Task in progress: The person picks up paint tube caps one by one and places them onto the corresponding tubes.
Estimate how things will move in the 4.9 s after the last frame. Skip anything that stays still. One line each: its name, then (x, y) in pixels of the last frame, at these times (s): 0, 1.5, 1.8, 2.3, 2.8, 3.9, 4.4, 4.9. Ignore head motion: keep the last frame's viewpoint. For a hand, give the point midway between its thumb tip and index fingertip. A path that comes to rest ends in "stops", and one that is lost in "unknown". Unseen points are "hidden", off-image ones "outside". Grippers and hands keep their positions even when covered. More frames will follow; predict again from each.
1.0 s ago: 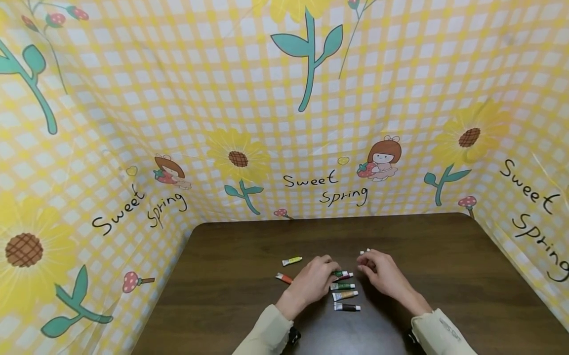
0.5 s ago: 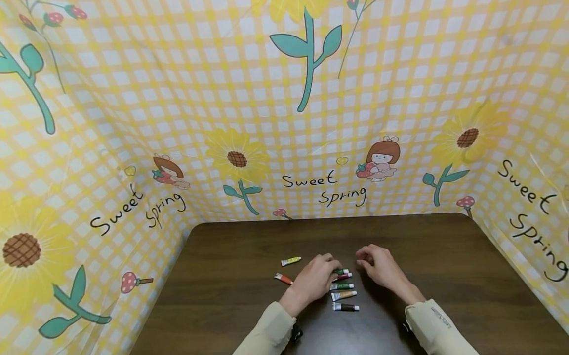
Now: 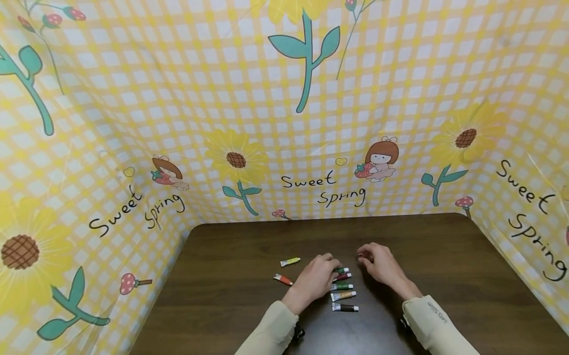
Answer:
left hand: (330, 268) (330, 266) (330, 267) (330, 267) (330, 266) (320, 266) (312, 270) (298, 271)

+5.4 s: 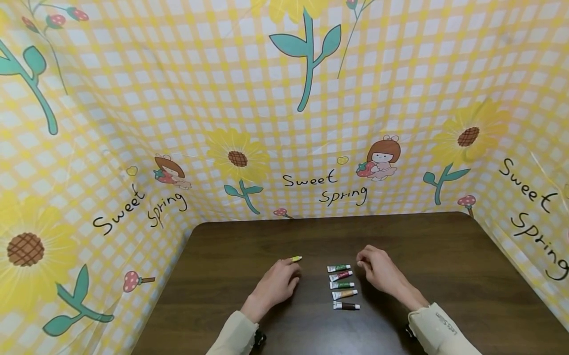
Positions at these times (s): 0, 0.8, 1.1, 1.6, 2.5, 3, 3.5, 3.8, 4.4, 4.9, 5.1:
orange-red paint tube: hidden (288, 280) (288, 280) (288, 281) (303, 277) (311, 277) (316, 276) (319, 276) (322, 275) stops
small white tube cap: (359, 264) (359, 269) (360, 269) (360, 270) (352, 272) (347, 275) (343, 276) (341, 276) (338, 275) stops
left hand: (290, 274) (280, 278) (282, 278) (281, 281) (297, 276) (304, 276) (309, 275) (312, 274) stops
right hand: (348, 262) (346, 269) (347, 269) (347, 269) (342, 272) (335, 274) (332, 275) (330, 275) (327, 274) stops

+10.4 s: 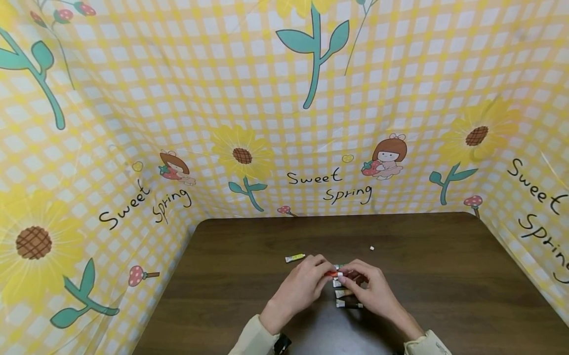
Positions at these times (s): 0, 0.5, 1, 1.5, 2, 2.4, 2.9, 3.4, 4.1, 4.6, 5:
orange-red paint tube: (332, 274) (332, 275) (333, 277) (335, 277) (337, 273) (339, 270) (341, 266) (339, 262) stops
small white tube cap: (340, 274) (340, 275) (342, 276) (344, 276) (346, 273) (347, 268) (350, 265) (346, 261) (347, 258) stops
left hand: (324, 273) (324, 274) (325, 274) (326, 275) (329, 272) (330, 268) (331, 265) (330, 260) (330, 257) stops
right hand: (328, 274) (329, 275) (330, 275) (332, 275) (335, 272) (341, 267) (347, 262) (351, 257) (359, 252) (362, 250) (362, 248)

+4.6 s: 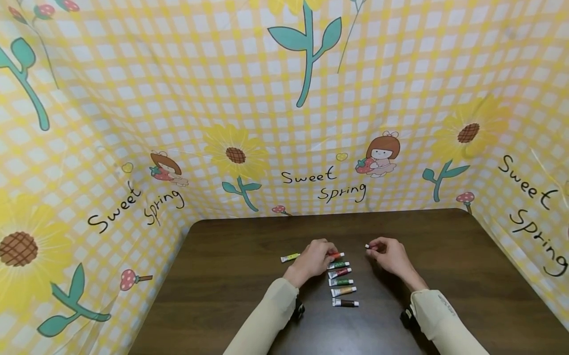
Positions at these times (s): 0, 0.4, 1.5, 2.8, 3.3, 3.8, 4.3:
left hand: (326, 254) (326, 254) (328, 254) (301, 251) (292, 255) (286, 257) (291, 260)

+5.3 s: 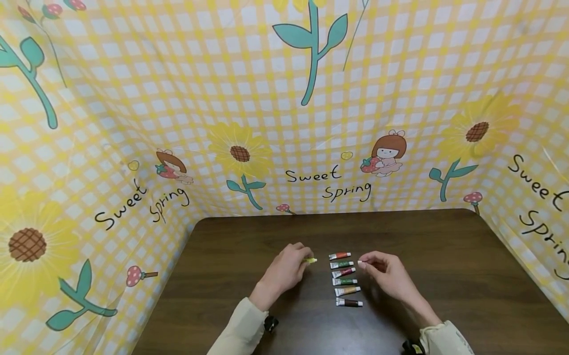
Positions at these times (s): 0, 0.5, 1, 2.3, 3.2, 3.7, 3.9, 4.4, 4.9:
yellow paint tube: (309, 261) (316, 263) (321, 265) (326, 268) (330, 270) stops
small white tube cap: (360, 260) (356, 264) (351, 265) (343, 268) stops
left hand: (301, 259) (308, 261) (312, 263) (317, 267) (320, 268) stops
right hand: (349, 261) (344, 263) (340, 265) (331, 268) stops

